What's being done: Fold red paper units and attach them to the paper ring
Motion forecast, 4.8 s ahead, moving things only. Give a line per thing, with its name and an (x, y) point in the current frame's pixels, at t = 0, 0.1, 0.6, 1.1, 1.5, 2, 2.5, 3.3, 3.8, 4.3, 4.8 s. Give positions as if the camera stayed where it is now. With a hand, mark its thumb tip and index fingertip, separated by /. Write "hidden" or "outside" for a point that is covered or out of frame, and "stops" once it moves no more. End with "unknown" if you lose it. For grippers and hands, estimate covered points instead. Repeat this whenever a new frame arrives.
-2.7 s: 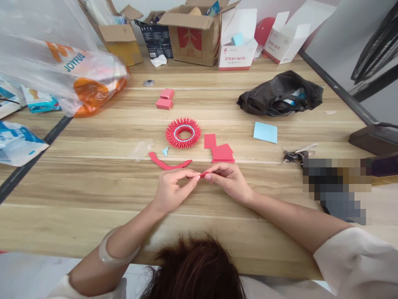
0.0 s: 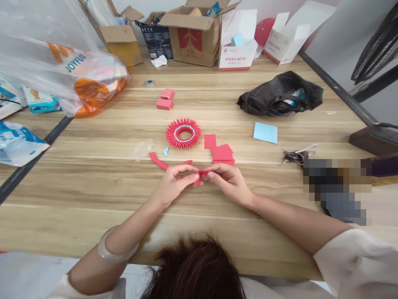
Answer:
small red folded paper unit: (201, 176) (201, 178) (196, 183) (193, 184) (194, 185) (197, 183) (202, 184) (201, 180) (200, 176) stops
left hand: (202, 177)/(201, 174) (201, 177)/(202, 176) (198, 178)/(199, 183) (198, 178)/(198, 184) (199, 178)/(198, 185) (199, 177)/(198, 183) (203, 180)/(201, 185) (201, 178)/(201, 186) (201, 175)/(199, 182) (203, 179)/(200, 185) (205, 183)/(201, 191)
right hand: (208, 176)/(204, 175) (209, 173)/(205, 176) (207, 183)/(200, 179) (208, 188)/(200, 188) (208, 189)/(198, 190) (206, 190)/(197, 184) (203, 183)/(205, 188) (208, 177)/(203, 173) (207, 188)/(198, 186) (206, 179)/(208, 179) (205, 179)/(210, 178)

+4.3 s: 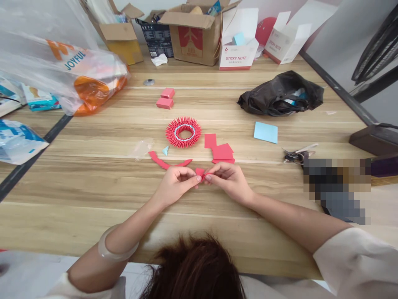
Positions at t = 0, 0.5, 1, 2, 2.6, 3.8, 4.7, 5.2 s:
small red folded paper unit: (201, 174) (201, 175) (201, 175) (204, 174) (203, 177) (203, 179) (204, 181) (205, 182)

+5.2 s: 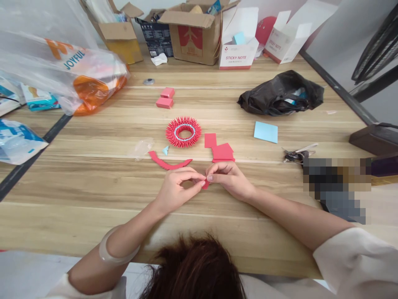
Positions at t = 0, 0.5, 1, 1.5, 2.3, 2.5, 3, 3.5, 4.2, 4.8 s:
small red folded paper unit: (205, 182) (205, 181) (201, 172) (202, 171) (203, 173) (203, 173) (201, 173) (199, 172) (199, 171) (202, 175)
left hand: (204, 183)/(207, 183) (204, 179)/(205, 178) (198, 173)/(200, 172) (201, 176)/(200, 172) (202, 179)/(204, 178) (202, 180)/(203, 179) (204, 179)/(202, 176) (200, 176)/(198, 174) (200, 176)/(197, 172) (203, 179)/(202, 178)

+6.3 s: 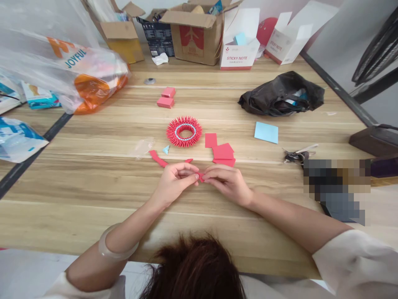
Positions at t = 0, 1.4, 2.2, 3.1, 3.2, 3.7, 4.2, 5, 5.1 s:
left hand: (202, 177)/(199, 173) (204, 178)/(201, 176) (206, 179)/(201, 177) (205, 180)/(201, 177) (205, 180)/(201, 177) (206, 179)/(202, 172) (205, 180)/(204, 179) stops
right hand: (207, 181)/(202, 182) (206, 180)/(204, 177) (206, 180)/(207, 180) (208, 184)/(203, 186) (208, 185)/(201, 185) (214, 177)/(204, 179) (206, 179)/(207, 176) stops

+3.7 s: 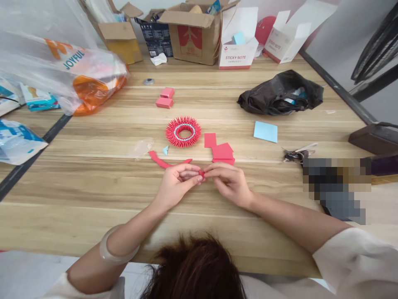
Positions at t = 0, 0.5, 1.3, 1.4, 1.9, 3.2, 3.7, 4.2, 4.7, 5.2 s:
small red folded paper unit: (201, 174) (204, 175) (204, 175) (204, 175) (206, 170) stops
curved strip of nested red paper units: (166, 165) (166, 165) (166, 165) (166, 165) (166, 165) (183, 172) (183, 175) stops
left hand: (205, 179)/(201, 172) (204, 180)/(203, 180) (203, 178)/(203, 179) (202, 177)/(202, 179) (195, 171)/(196, 170) (191, 170)/(190, 172) (197, 174)/(198, 172) (198, 175)/(198, 174) (196, 176)/(198, 173) (199, 178)/(198, 173)
right hand: (213, 177)/(203, 179) (205, 179)/(206, 176) (206, 179)/(205, 178) (205, 178)/(204, 178) (206, 175)/(206, 171) (208, 172)/(208, 171) stops

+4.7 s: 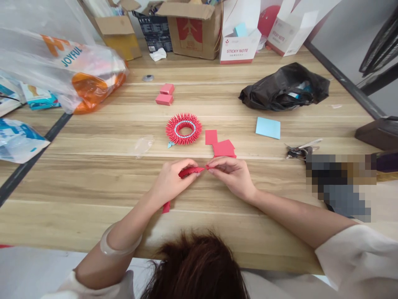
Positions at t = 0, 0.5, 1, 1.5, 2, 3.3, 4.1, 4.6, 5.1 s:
curved strip of nested red paper units: (183, 174) (183, 173) (183, 174) (182, 178) (181, 174) (181, 173) (181, 174) (180, 178) (177, 198)
left hand: (197, 173)/(199, 170) (200, 176)/(199, 171) (200, 173)/(201, 170) (201, 178)/(198, 178) (199, 173)/(198, 172) (197, 171)/(196, 172) (197, 172)/(197, 170) (202, 177)/(203, 177) (203, 172)/(207, 179)

